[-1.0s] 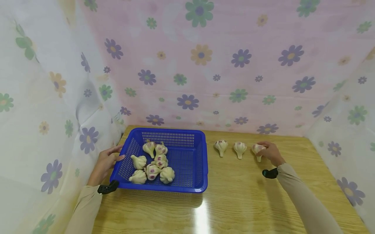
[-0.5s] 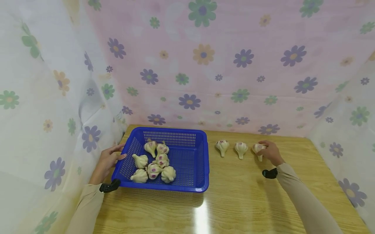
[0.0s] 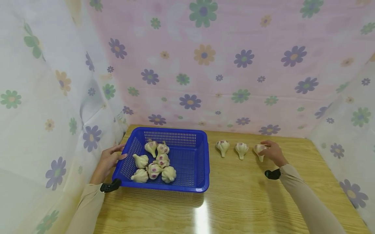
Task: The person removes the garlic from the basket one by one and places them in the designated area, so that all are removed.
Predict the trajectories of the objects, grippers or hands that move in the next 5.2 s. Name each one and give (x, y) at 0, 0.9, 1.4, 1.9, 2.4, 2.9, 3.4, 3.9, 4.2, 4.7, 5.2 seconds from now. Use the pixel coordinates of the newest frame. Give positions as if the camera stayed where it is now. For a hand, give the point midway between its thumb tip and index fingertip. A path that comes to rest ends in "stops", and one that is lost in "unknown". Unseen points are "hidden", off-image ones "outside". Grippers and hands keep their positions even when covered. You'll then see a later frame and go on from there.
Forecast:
right hand: (264, 148) (259, 140) (247, 135) (231, 135) (212, 139) (194, 147) (180, 157) (172, 162) (170, 167) (170, 174) (170, 177)

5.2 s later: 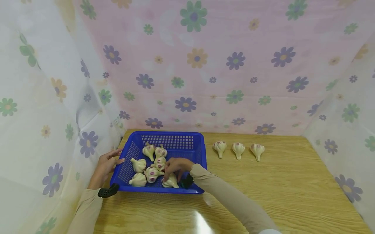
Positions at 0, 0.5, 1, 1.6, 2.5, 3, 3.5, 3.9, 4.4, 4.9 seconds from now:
white garlic bulb with purple marks: (171, 181) (174, 175) (180, 165) (191, 155) (209, 150) (221, 148) (234, 148) (245, 146) (256, 146) (265, 144)
right hand: (168, 179) (173, 173) (178, 163) (191, 152) (210, 147) (223, 145) (236, 145) (248, 143) (260, 141) (268, 140)

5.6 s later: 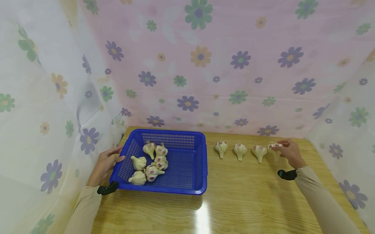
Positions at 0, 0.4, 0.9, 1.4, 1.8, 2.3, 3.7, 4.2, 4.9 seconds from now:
right hand: (279, 144) (279, 147) (279, 148) (281, 148) (280, 144) (270, 137) (214, 145) (201, 151) (184, 157)

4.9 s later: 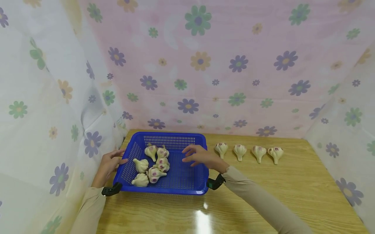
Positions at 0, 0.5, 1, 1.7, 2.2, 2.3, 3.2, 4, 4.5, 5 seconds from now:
white garlic bulb with purple marks: (163, 165) (163, 165) (163, 165) (163, 165) (166, 164) (167, 163) (175, 158) (185, 153) (190, 149) (200, 146)
right hand: (185, 157) (175, 157) (168, 158) (163, 166) (167, 165) (168, 164) (177, 156) (188, 150) (194, 145) (204, 143)

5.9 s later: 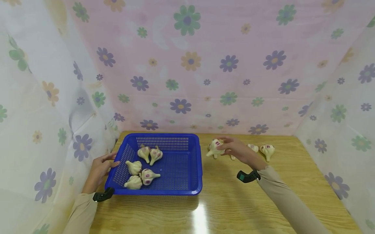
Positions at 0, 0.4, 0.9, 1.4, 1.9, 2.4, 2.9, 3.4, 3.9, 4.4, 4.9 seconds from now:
white garlic bulb with purple marks: (216, 148) (225, 146) (234, 146) (245, 146) (255, 146) (264, 146) (273, 146) (280, 149) (285, 151) stops
right hand: (220, 143) (228, 142) (239, 141) (250, 140) (260, 141) (268, 142) (277, 142) (285, 144) (287, 150) stops

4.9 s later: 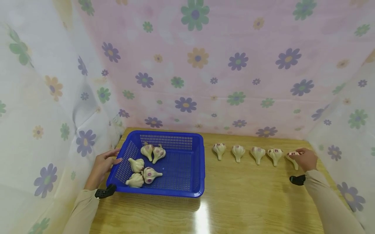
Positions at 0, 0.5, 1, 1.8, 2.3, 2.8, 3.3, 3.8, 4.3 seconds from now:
right hand: (298, 155) (298, 154) (295, 155) (296, 154) (288, 142) (263, 138) (241, 139) (221, 140) (206, 143)

